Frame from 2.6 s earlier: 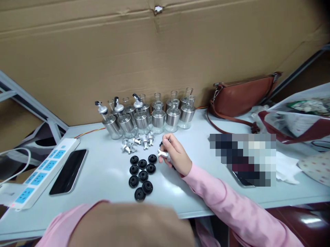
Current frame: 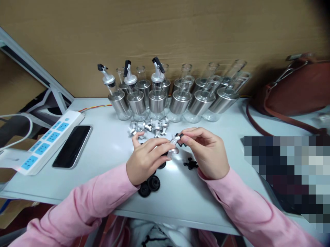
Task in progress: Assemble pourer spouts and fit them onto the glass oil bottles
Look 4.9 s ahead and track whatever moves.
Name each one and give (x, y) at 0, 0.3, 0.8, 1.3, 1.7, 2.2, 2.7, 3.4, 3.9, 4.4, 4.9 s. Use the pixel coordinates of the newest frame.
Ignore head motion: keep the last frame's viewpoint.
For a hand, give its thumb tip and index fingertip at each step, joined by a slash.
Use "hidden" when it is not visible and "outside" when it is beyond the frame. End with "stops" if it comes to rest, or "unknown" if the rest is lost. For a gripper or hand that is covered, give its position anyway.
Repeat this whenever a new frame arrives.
silver pourer spout: (174, 144) (174, 144) (173, 145) (174, 147) (176, 149) (173, 149) (171, 145) (181, 132) (171, 147) (164, 206) (165, 190)
small black spout cap: (178, 136) (180, 136) (181, 137) (182, 139) (183, 141) (179, 139) (177, 136) (187, 123) (174, 154) (156, 193) (158, 178)
black ribbed stopper: hidden hidden hidden hidden hidden hidden hidden (161, 160) (143, 147) stops
left hand: (171, 154)/(174, 147) (171, 155)/(173, 147) (172, 157)/(173, 148) (172, 157)/(174, 150) (174, 159)/(175, 154) (173, 158)/(173, 151) (167, 158)/(171, 146) (158, 159)/(163, 157) (144, 144)/(146, 143) (144, 144)/(145, 142) (147, 145)/(149, 144)
right hand: (180, 137)/(183, 137) (180, 139)/(183, 137) (184, 136)/(182, 135) (182, 136)/(174, 143) (184, 141)/(174, 144) (177, 148)/(169, 140) (174, 151)/(170, 140) (184, 130)/(176, 134) (172, 140)/(168, 149) (167, 202)/(172, 209) (164, 191)/(167, 193)

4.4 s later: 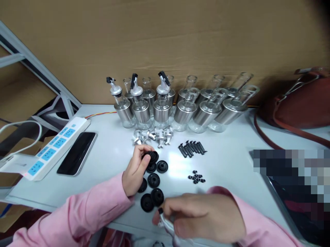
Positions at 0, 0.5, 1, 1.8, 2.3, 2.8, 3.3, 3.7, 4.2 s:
silver pourer spout: (168, 227) (169, 208) (166, 203) (175, 166) (187, 161) (188, 162) (186, 163) (188, 154) (181, 160)
small black spout cap: (160, 211) (162, 194) (161, 190) (174, 154) (182, 151) (192, 147) (190, 149) hidden hidden
black ribbed stopper: (148, 156) (149, 159) (158, 156) (175, 190) (167, 159) (166, 158) (164, 161) (167, 165) (169, 167)
left hand: (148, 154)/(149, 153) (151, 156)/(153, 154) (158, 153)/(159, 151) (176, 198)/(176, 193) (163, 166)/(160, 158) (161, 163)/(157, 160) (155, 159)/(155, 164) (157, 164)/(158, 168) (159, 166)/(159, 169)
right hand: (172, 223)/(177, 230) (169, 210)/(171, 211) (168, 213)/(168, 207) (174, 163)/(178, 172) (195, 155)/(183, 164) (196, 162)/(182, 159) (193, 164)/(179, 161) (189, 153)/(187, 150) (182, 158)/(192, 160)

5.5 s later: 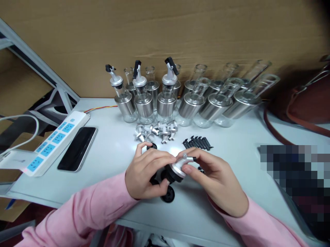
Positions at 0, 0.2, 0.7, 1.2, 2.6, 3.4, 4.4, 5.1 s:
silver pourer spout: (180, 166) (176, 161) (172, 157) (172, 158) (171, 162) (170, 160) (170, 162) (172, 166)
small black spout cap: (194, 159) (186, 151) (180, 145) (178, 147) (176, 153) hidden hidden hidden
left hand: (167, 176)/(176, 163) (167, 175)/(171, 159) (168, 176)/(169, 158) (170, 180)/(170, 160) (168, 178)/(169, 166) (176, 186)/(174, 162) (167, 179)/(167, 171) (171, 181)/(167, 175)
right hand: (180, 164)/(181, 167) (179, 169)/(182, 165) (175, 175)/(175, 161) (177, 176)/(176, 163) (176, 176)/(174, 166) (176, 174)/(170, 163) (178, 175)/(172, 165) (179, 182)/(168, 169)

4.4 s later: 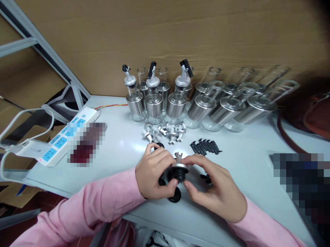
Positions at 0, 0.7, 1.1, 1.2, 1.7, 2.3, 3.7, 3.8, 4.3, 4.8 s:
silver pourer spout: (179, 163) (181, 166) (181, 165) (182, 165) (181, 167) (179, 165) (180, 169) (180, 170) stops
black ribbed stopper: (178, 174) (181, 177) (183, 176) (184, 176) (181, 178) (178, 176) (180, 179) (180, 180) (178, 184) (180, 183)
left hand: (176, 178)/(175, 171) (180, 181)/(175, 174) (176, 175)/(173, 174) (176, 175)/(174, 174) (175, 174)/(174, 174) (174, 169)/(173, 173) (176, 183)/(173, 176) (176, 184)/(173, 177) (176, 185)/(173, 179) (179, 183)/(175, 176)
right hand: (187, 176)/(182, 165) (187, 182)/(177, 168) (190, 182)/(178, 165) (190, 182)/(178, 165) (191, 177)/(178, 169) (189, 180)/(177, 168) (188, 187)/(177, 173) (188, 188)/(178, 175) (187, 188)/(180, 182) (188, 184)/(178, 175)

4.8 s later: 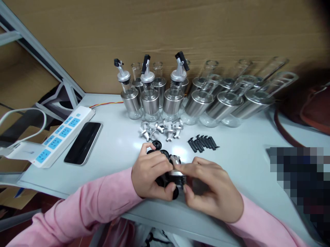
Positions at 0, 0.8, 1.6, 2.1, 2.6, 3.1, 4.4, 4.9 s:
silver pourer spout: (176, 170) (179, 166) (177, 163) (173, 159) (178, 173) (176, 173) (178, 179) (178, 179)
small black spout cap: hidden (175, 152) (176, 150) (179, 148) hidden hidden (185, 173) (184, 172)
black ribbed stopper: (176, 181) (175, 177) (172, 172) (165, 166) (163, 181) (161, 179) (163, 183) (163, 184)
black spout lever: (213, 142) (213, 142) (213, 143) (214, 150) (188, 179) (184, 177) (179, 186) (176, 186)
left hand: (176, 181)/(172, 173) (180, 180)/(182, 166) (177, 174)/(178, 167) (166, 168)/(177, 162) (183, 192)/(174, 179) (179, 178)/(170, 179) (188, 203)/(171, 183) (185, 194)/(173, 185)
right hand: (185, 181)/(175, 173) (181, 177)/(183, 176) (216, 143)/(220, 145) (214, 152)/(215, 155) (195, 175)/(193, 179) (186, 178)/(187, 175) (183, 177)/(185, 176) (182, 177)/(184, 176)

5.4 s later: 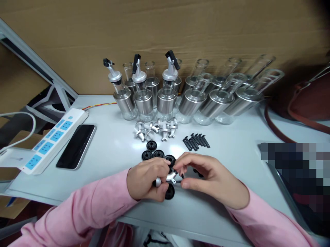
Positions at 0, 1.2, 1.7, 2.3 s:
silver pourer spout: (170, 177) (171, 165) (217, 140) (204, 87)
black ribbed stopper: (154, 183) (161, 161) hidden hidden
black spout lever: (175, 183) (181, 174) (222, 131) hidden
left hand: (171, 187)/(166, 185) (172, 178)/(171, 155) (167, 174)/(173, 161) (163, 172)/(169, 159)
right hand: (177, 184)/(175, 173) (181, 183)/(185, 173) (225, 125)/(222, 130) (200, 88)/(200, 85)

